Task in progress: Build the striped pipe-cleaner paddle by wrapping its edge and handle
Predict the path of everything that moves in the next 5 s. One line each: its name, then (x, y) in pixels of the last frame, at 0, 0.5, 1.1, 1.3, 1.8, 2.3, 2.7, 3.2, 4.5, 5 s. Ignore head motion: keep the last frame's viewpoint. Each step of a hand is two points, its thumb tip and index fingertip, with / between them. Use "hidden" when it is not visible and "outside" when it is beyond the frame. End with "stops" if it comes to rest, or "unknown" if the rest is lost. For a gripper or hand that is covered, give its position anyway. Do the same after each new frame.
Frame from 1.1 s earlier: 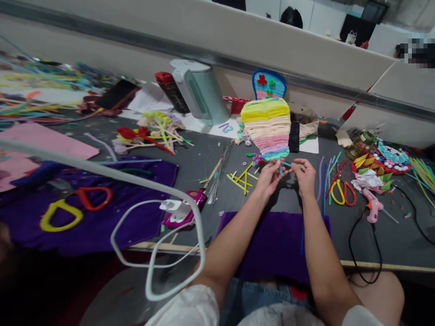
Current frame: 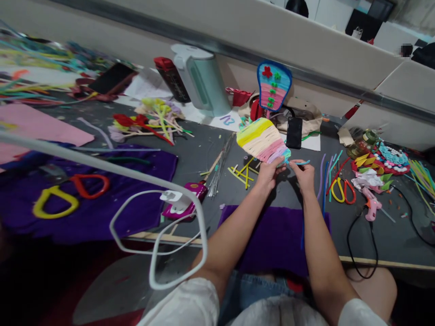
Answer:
striped pipe-cleaner paddle: (263, 141) (270, 139) (268, 143) (268, 146) (267, 144) (263, 140) (263, 142) (260, 146) (268, 141) (270, 147)
right hand: (291, 163)/(290, 163) (294, 162)/(293, 165) (297, 161)/(299, 164) (292, 164)/(292, 160) (290, 165)/(289, 160) (291, 164)/(291, 163) (289, 164)/(288, 166) (284, 170)/(282, 165) (289, 168)/(292, 169) (293, 166)/(294, 161)

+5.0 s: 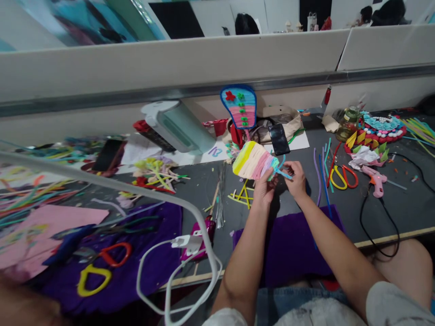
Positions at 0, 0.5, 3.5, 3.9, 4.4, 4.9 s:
striped pipe-cleaner paddle: (254, 162) (245, 164) (250, 158) (234, 164) (236, 157) (250, 156)
right hand: (284, 171)/(283, 165) (276, 174)/(274, 174) (281, 170)/(282, 174) (272, 176)/(272, 177) (280, 174)/(278, 178) (281, 174)/(282, 177)

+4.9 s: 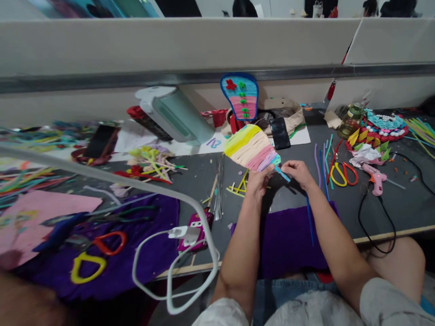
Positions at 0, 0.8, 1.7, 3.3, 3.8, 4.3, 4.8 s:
striped pipe-cleaner paddle: (251, 149) (239, 150) (246, 144) (238, 152) (244, 148) (249, 145) (253, 144)
left hand: (276, 166)/(270, 158) (271, 161)/(264, 158) (270, 165)/(268, 155) (264, 159)/(260, 155) unknown
right hand: (281, 168)/(282, 172) (280, 166)/(279, 167) (273, 173)/(276, 174) (276, 167)/(276, 165) (276, 169)/(275, 170) (276, 172)/(274, 174) (274, 173)/(273, 176)

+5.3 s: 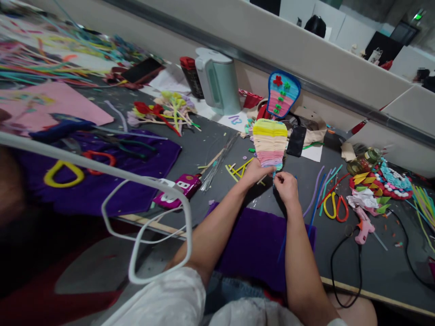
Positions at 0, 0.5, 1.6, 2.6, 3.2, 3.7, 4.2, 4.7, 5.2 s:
striped pipe-cleaner paddle: (270, 143) (267, 142) (267, 141) (286, 153) (274, 143) (276, 145) (277, 147) (278, 147) (281, 146)
left hand: (274, 170)/(274, 166) (276, 168)/(276, 163) (277, 165)/(279, 158) (284, 174)/(283, 170) (279, 169)/(276, 165) (277, 165)/(275, 164) (278, 166)/(276, 163) (277, 166)/(277, 165) (280, 171)/(281, 167)
right hand: (277, 178)/(273, 179) (277, 178)/(274, 179) (278, 174)/(277, 175) (295, 173)/(293, 172) (326, 187)/(323, 185) (316, 193)/(315, 193) (326, 181)/(325, 181) (340, 184)/(332, 190) (330, 183)/(330, 182)

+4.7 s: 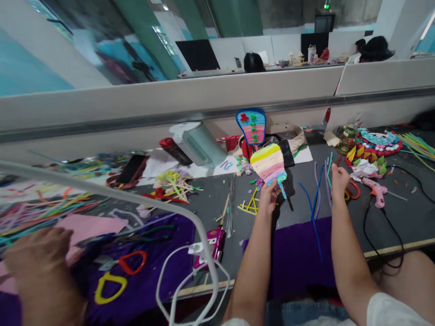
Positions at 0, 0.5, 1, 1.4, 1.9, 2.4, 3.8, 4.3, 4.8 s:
striped pipe-cleaner paddle: (269, 164) (271, 162) (272, 161) (275, 163) (277, 167) (272, 162) (277, 165) (276, 166) (274, 162)
left hand: (277, 179)/(277, 178) (281, 182)/(281, 179) (282, 181)/(282, 178) (283, 181)/(282, 180) (283, 181)/(283, 178) (281, 181)/(282, 179) (285, 185)/(282, 182) (284, 184)/(280, 181) (284, 181)/(280, 179)
right hand: (335, 165)/(332, 173) (327, 169)/(327, 168) (335, 167)/(338, 164) (328, 167)/(328, 170) (325, 166)/(323, 171) (313, 171)/(310, 173) (392, 147)/(390, 149) (401, 156)/(399, 155) (396, 148)/(395, 151)

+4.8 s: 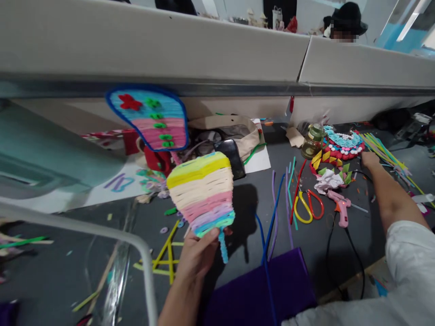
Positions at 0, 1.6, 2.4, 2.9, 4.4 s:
striped pipe-cleaner paddle: (203, 193) (196, 197) (187, 200) (184, 200) (168, 196)
light blue pipe cleaner: hidden (400, 117) (369, 206) (364, 194) (257, 215)
bundle of yellow and green pipe cleaners: (387, 155) (387, 155) (387, 155) (345, 153) (367, 171)
left hand: (219, 229)/(217, 219) (220, 228)/(221, 221) (209, 230)/(212, 225) (208, 230)/(212, 223) (206, 228)/(207, 218)
right hand: (363, 154)/(361, 158) (393, 134)/(394, 134) (364, 187)/(366, 188) (359, 165)/(361, 159) (264, 183)/(265, 190)

